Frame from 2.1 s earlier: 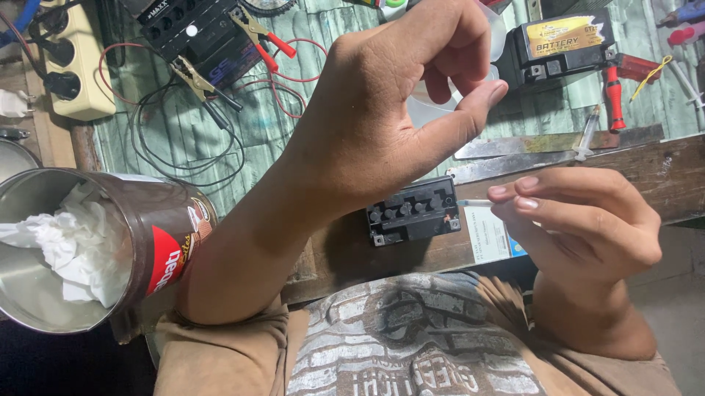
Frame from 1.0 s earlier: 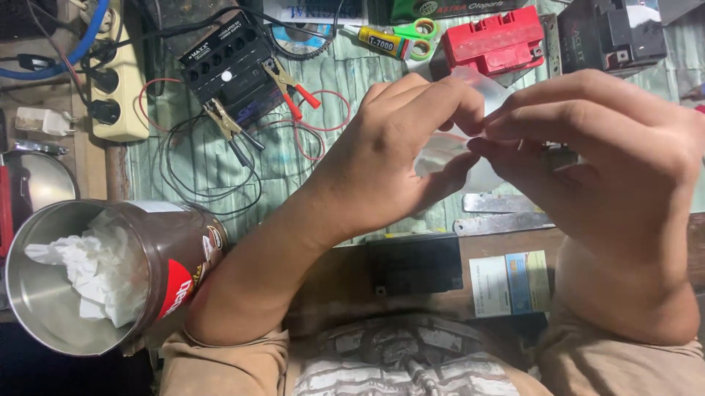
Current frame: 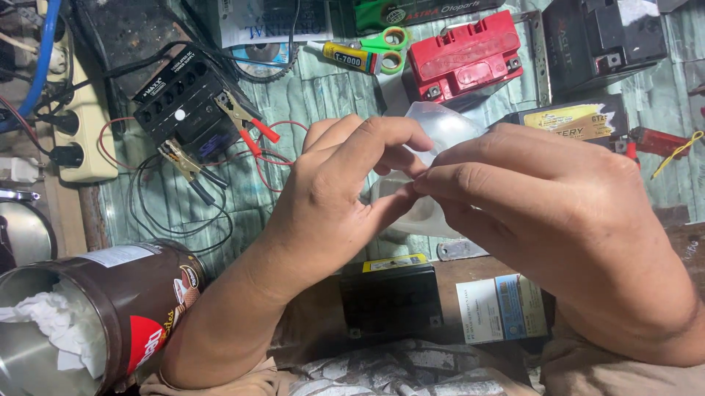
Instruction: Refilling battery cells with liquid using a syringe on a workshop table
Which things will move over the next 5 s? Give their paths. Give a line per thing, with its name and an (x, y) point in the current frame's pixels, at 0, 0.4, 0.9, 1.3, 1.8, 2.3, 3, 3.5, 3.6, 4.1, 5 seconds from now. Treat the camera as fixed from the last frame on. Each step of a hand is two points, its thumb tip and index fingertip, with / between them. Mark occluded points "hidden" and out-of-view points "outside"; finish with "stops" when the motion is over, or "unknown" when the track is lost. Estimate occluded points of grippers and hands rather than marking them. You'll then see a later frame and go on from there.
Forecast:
left hand: (430, 189)/(422, 151) (426, 187)/(418, 166) (421, 184)/(415, 174) (423, 182)/(411, 175) (416, 183)/(408, 177) (416, 186)/(405, 174) stops
right hand: (437, 183)/(419, 183) (432, 184)/(424, 187) (436, 185)/(426, 192) (436, 181)/(430, 196) (429, 186)/(441, 192) (425, 190)/(443, 192) (426, 195)/(450, 195) (431, 207)/(452, 201) (433, 206)/(449, 200) (441, 205)/(447, 196) (453, 214)/(459, 206)

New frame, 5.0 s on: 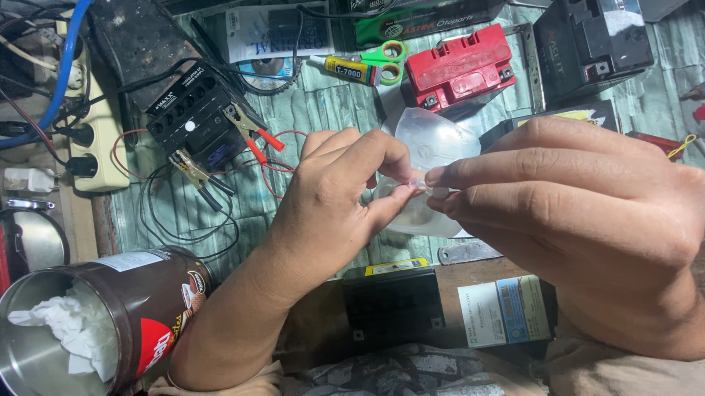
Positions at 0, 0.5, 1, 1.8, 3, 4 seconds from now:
thin syringe with white plunger: (424, 187) (425, 186) (425, 186) (425, 188) (539, 191) (532, 348)
left hand: (410, 188)/(399, 176) (410, 188)/(401, 177) (408, 188)/(400, 178) (412, 188)/(398, 178) (403, 232)/(380, 221) (418, 201)/(406, 183)
right hand: (445, 208)/(451, 201) (452, 210)/(457, 204) (458, 222)/(460, 206) (462, 224)/(465, 214) (485, 188)/(520, 178) (499, 318)/(604, 389)

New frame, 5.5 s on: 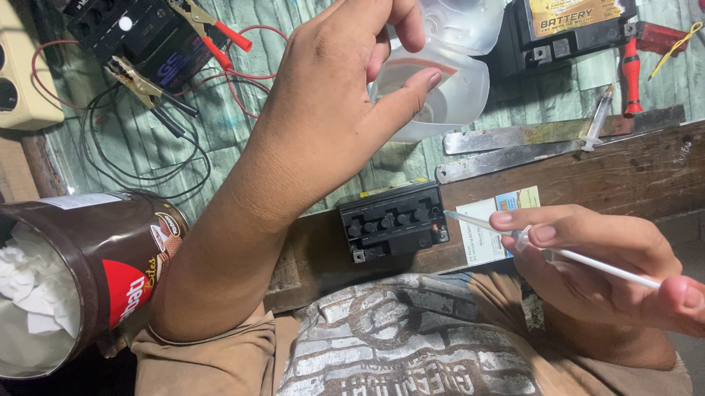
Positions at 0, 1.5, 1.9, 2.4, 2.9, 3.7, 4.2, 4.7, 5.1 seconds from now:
thin syringe with white plunger: (529, 238) (529, 236) (532, 235) (524, 231) (528, 228) (530, 245) (536, 258) (538, 264) (542, 259)
left hand: (436, 77)/(413, 50) (436, 78)/(414, 51) (439, 75)/(417, 49) (429, 237)/(400, 185) (391, 285)/(378, 188) (384, 265)/(391, 200) (384, 266)/(390, 203) (384, 264)/(390, 196) (386, 263)/(389, 195)
right hand: (589, 255)/(539, 241) (554, 249)/(551, 234) (513, 246)/(622, 263) (525, 252)/(619, 257) (507, 238)/(627, 254) (550, 261)/(548, 244) (555, 286)/(556, 266) (597, 297)/(558, 274) (607, 296)/(564, 268)

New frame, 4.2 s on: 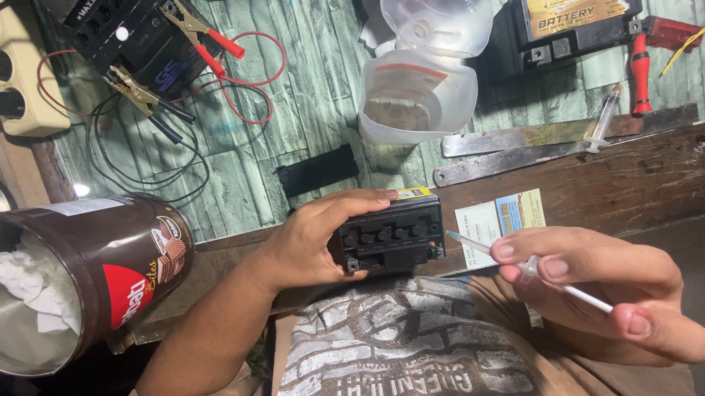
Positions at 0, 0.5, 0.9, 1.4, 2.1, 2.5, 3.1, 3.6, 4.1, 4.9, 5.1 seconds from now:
thin syringe with white plunger: (529, 267) (530, 274) (535, 268) (528, 266) (515, 262) (506, 258) (495, 253) (493, 250) (491, 246) (654, 171) (559, 78)
left hand: (377, 271)/(383, 208) (378, 269)/(383, 202) (379, 268)/(382, 200) (380, 268)/(383, 201) (380, 265)/(383, 200) (379, 266)/(382, 200) (381, 265)/(383, 200) (379, 266)/(382, 200) (378, 267)/(382, 199) (327, 260)/(314, 241) (367, 252)/(347, 227)
right hand: (548, 296)/(547, 276) (589, 309)/(549, 285) (599, 309)/(556, 279) (574, 307)/(550, 282) (513, 275)/(580, 305) (510, 270)/(570, 296) (505, 268)/(547, 285) (501, 265)/(536, 276) (501, 253)/(523, 264) outside (586, 82)/(666, 20)

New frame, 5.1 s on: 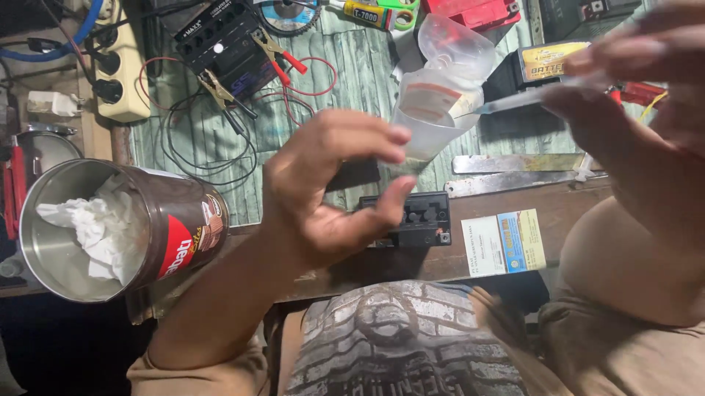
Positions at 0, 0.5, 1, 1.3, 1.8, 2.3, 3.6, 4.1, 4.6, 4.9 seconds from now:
thin syringe with white plunger: (545, 95) (471, 44) hidden hidden hidden (443, 56) stops
left hand: (406, 176)/(394, 155) (470, 67)/(461, 15) (450, 70)/(444, 21) (445, 72)/(445, 27) (435, 82)/(436, 54) (444, 79)/(430, 59) (429, 88)/(425, 64) stops
right hand: (565, 99)/(613, 55) (436, 52)/(465, 38) (448, 64)/(443, 51) (456, 58)/(444, 52) (456, 58)/(444, 50) (460, 51)/(451, 56) (459, 37)/(471, 47) (467, 46)/(469, 48) (473, 46)/(467, 44) (474, 39)/(466, 42)

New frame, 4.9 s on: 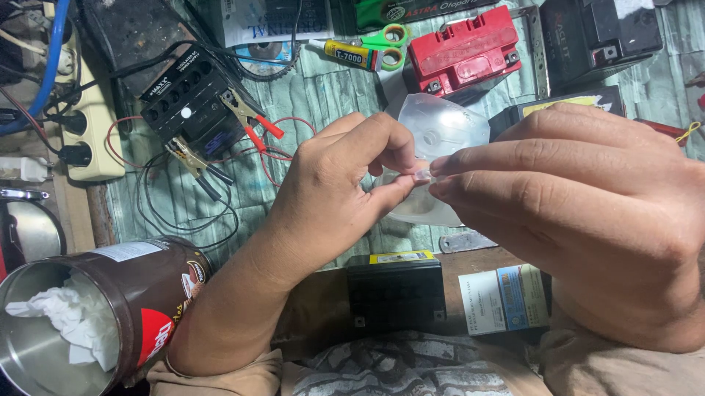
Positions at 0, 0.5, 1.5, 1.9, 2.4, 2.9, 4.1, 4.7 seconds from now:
thin syringe with white plunger: (424, 175) (426, 175) (420, 174) (418, 175) (426, 175) (428, 173) (434, 163) (438, 150)
left hand: (410, 176)/(403, 166) (413, 176)/(405, 165) (412, 175)/(403, 166) (411, 174)/(403, 165) (415, 176)/(404, 164) (414, 177)/(403, 164) (428, 174)/(411, 160) (415, 164)/(411, 147)
right hand: (450, 194)/(443, 187) (445, 201)/(447, 185) (457, 208)/(447, 190) (462, 207)/(446, 188) (439, 198)/(469, 175) (449, 201)/(475, 184) (452, 185)/(504, 132) (452, 157)/(451, 97)

